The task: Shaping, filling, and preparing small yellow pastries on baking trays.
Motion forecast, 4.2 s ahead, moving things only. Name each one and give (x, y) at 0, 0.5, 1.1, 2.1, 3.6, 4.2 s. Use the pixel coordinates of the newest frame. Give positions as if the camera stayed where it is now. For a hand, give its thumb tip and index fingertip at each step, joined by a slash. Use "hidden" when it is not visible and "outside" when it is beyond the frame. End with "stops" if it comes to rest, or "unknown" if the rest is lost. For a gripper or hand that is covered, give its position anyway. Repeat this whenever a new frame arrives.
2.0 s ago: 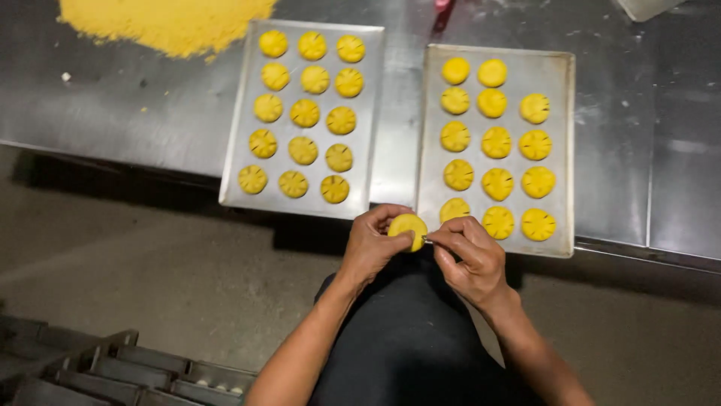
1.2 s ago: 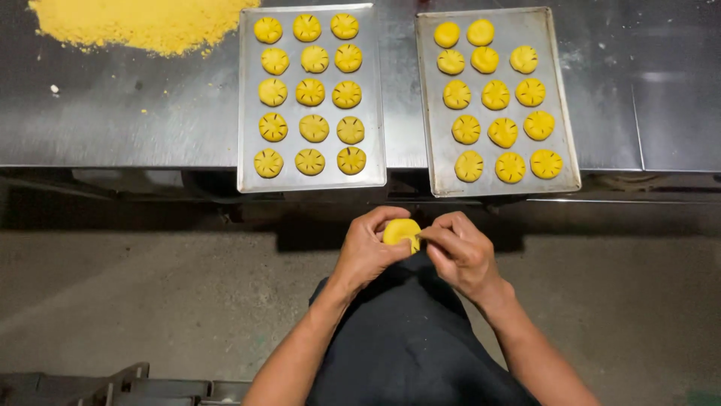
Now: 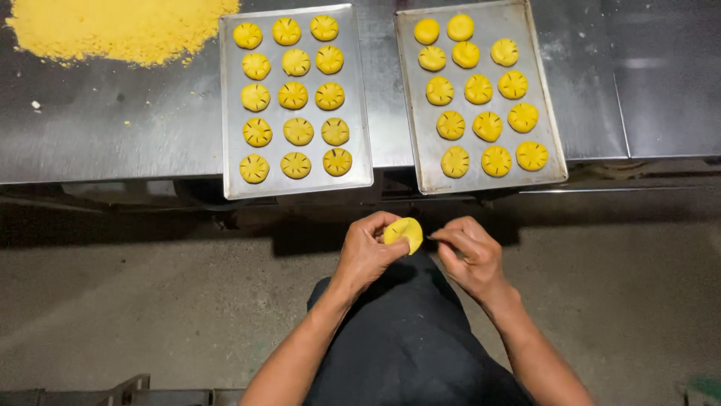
round yellow pastry: (403, 235) (414, 223) (480, 67) (514, 28) stops
round yellow pastry: (460, 27) (460, 27) (460, 27) (470, 45) (405, 241) (413, 240)
small razor blade: (430, 238) (430, 227) (559, 191) (580, 162) (431, 245) (426, 254)
left hand: (407, 241)/(407, 227) (419, 232)/(420, 217) (476, 71)/(471, 60) (465, 60)/(455, 47) (409, 247)/(408, 227) (413, 246)/(414, 230)
right hand: (443, 245)/(437, 235) (444, 234)/(438, 224) (564, 194)/(565, 185) (584, 166)/(587, 155) (445, 253)/(439, 244) (442, 258)/(436, 249)

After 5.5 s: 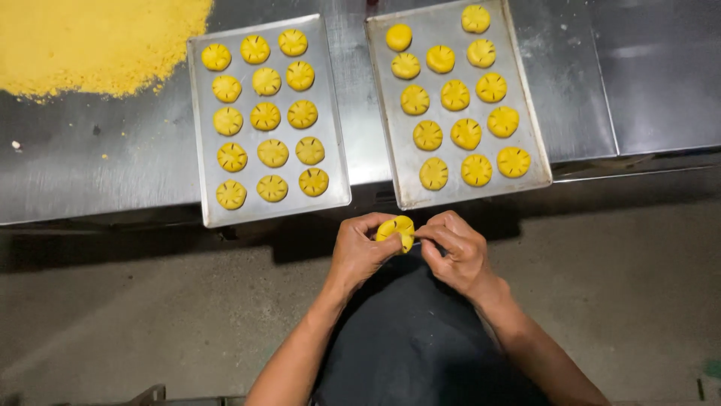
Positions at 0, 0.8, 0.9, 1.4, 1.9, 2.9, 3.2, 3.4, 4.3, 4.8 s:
round yellow pastry: (397, 233) (430, 50) (429, 50) (434, 37) (439, 19) stops
round yellow pastry: (399, 37) (399, 37) (399, 37) (399, 37) (404, 53) (357, 256) (369, 270) (368, 269) (373, 266) (375, 271)
small razor blade: (413, 235) (631, 142) (647, 124) (664, 85) (623, 87) (362, 275) (366, 301) (373, 318) (370, 313) (384, 308)
left hand: (400, 236)/(402, 222) (417, 45)/(411, 37) (417, 43)/(412, 34) (442, 34)/(435, 31) (399, 69)/(387, 58) (371, 253)/(373, 234) (379, 266)/(375, 245) (381, 268)/(380, 250) stops
right hand: (428, 238)/(422, 230) (581, 196)/(585, 186) (591, 186)/(595, 176) (595, 167)/(598, 156) (560, 163)/(561, 152) (404, 253)/(395, 246) (405, 269)/(396, 263) (411, 277)/(403, 270) (408, 274)/(400, 267) (416, 275)/(408, 269)

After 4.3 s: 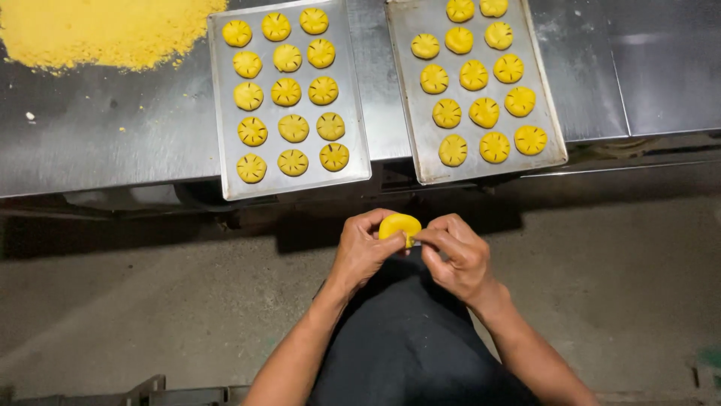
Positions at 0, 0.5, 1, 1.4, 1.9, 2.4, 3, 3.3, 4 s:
round yellow pastry: (400, 230) (401, 237) (404, 236) (405, 195) (423, 48) (423, 37) (422, 10) stops
small razor blade: (416, 241) (425, 244) (423, 237) (471, 205) (578, 138) (613, 102) (608, 110) (603, 103) (603, 103)
metal baking tray with browned rim: (474, 80) (474, 80) (474, 80) (474, 80) (474, 80) (474, 80) (474, 80) (475, 100) (456, 79)
left hand: (403, 237)/(406, 224) (402, 240)/(404, 227) (404, 241)/(405, 226) (403, 201)/(402, 187) (413, 53)/(404, 43) (409, 45)/(399, 39) (401, 65)/(393, 62) (375, 179)/(372, 177) (302, 214)/(304, 215)
right hand: (430, 243)/(424, 234) (437, 247)/(430, 240) (433, 249)/(427, 241) (466, 228)/(463, 219) (546, 198)/(549, 183) (587, 151)/(588, 140) (590, 155)/(590, 155) (548, 184)/(543, 192) (502, 195)/(510, 190)

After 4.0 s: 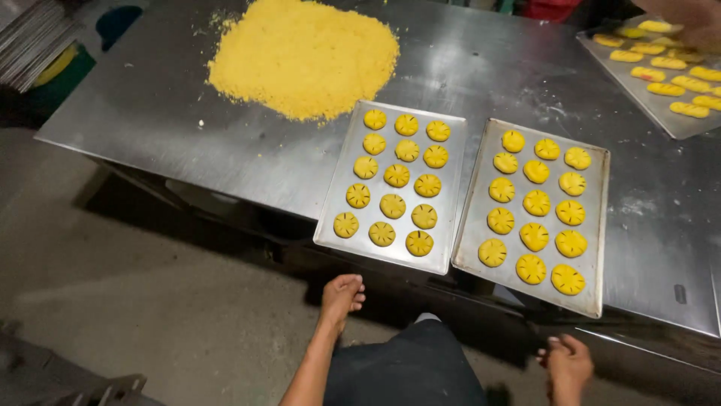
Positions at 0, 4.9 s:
right hand: (552, 336)/(562, 333) outside/(442, 405)

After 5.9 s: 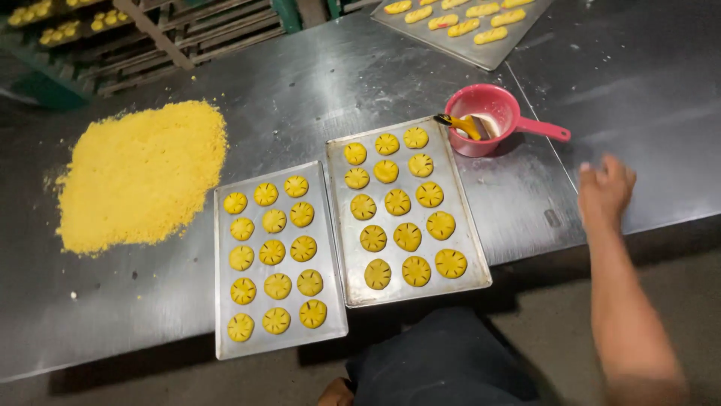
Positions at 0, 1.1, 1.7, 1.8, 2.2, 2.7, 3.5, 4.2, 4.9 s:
pink plastic dipper: (483, 118) (376, 263) (375, 337) (381, 338) (387, 326) (375, 319) (347, 329) (336, 365) (317, 348)
yellow-handled brush: (466, 126) (347, 261) (363, 318) (369, 321) (376, 346) (381, 302) (406, 263) (402, 99) (458, 146)
left hand: (347, 400)/(343, 394) (371, 334)/(374, 323) outside outside outside outside (330, 401)/outside (367, 403)/(360, 393) (348, 387)/(342, 379)
right hand: (584, 173)/(602, 164) (406, 389)/(401, 376) (309, 379)/(304, 339) (306, 382)/(297, 351) outside/(305, 401) (305, 371)/(300, 374) (356, 297)/(354, 272) (380, 114)/(383, 104) (443, 152)/(442, 142)

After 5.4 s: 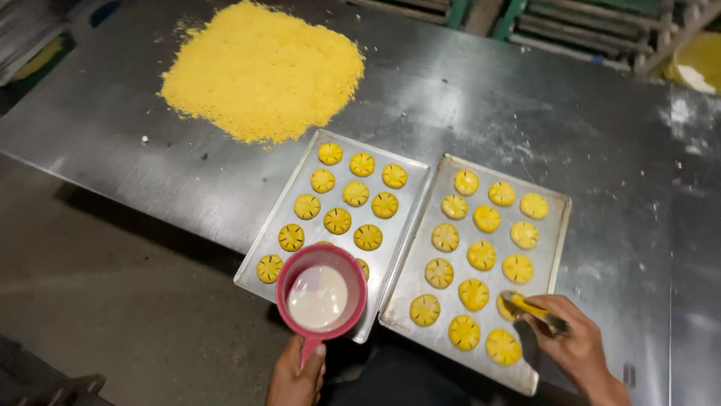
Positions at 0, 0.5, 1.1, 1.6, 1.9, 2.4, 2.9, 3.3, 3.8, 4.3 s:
pink plastic dipper: (321, 291) (296, 297) (268, 282) (279, 284) (277, 302) (268, 297) (318, 287) (289, 296) (246, 268) (231, 269)
yellow-handled brush: (530, 310) (459, 345) (487, 295) (550, 280) (469, 223) (448, 178) (328, 266) (297, 299) (407, 314) (380, 173)
left hand: (322, 351)/(321, 338) (275, 356)/(278, 352) (249, 342)/(252, 334) (273, 346)/(276, 330) (276, 360)/(275, 339) (279, 361)/(274, 335) (301, 342)/(295, 330) (267, 347)/(262, 341) (226, 321)/(230, 318) (232, 320)/(234, 314)
right hand: (529, 315)/(533, 297) (459, 345)/(472, 339) (481, 298)/(491, 294) (536, 276)/(542, 277) (464, 225)/(471, 222) (456, 182)/(456, 173) (330, 281)/(328, 262) (299, 305)/(290, 288) (406, 320)/(409, 301) (389, 182)/(382, 173)

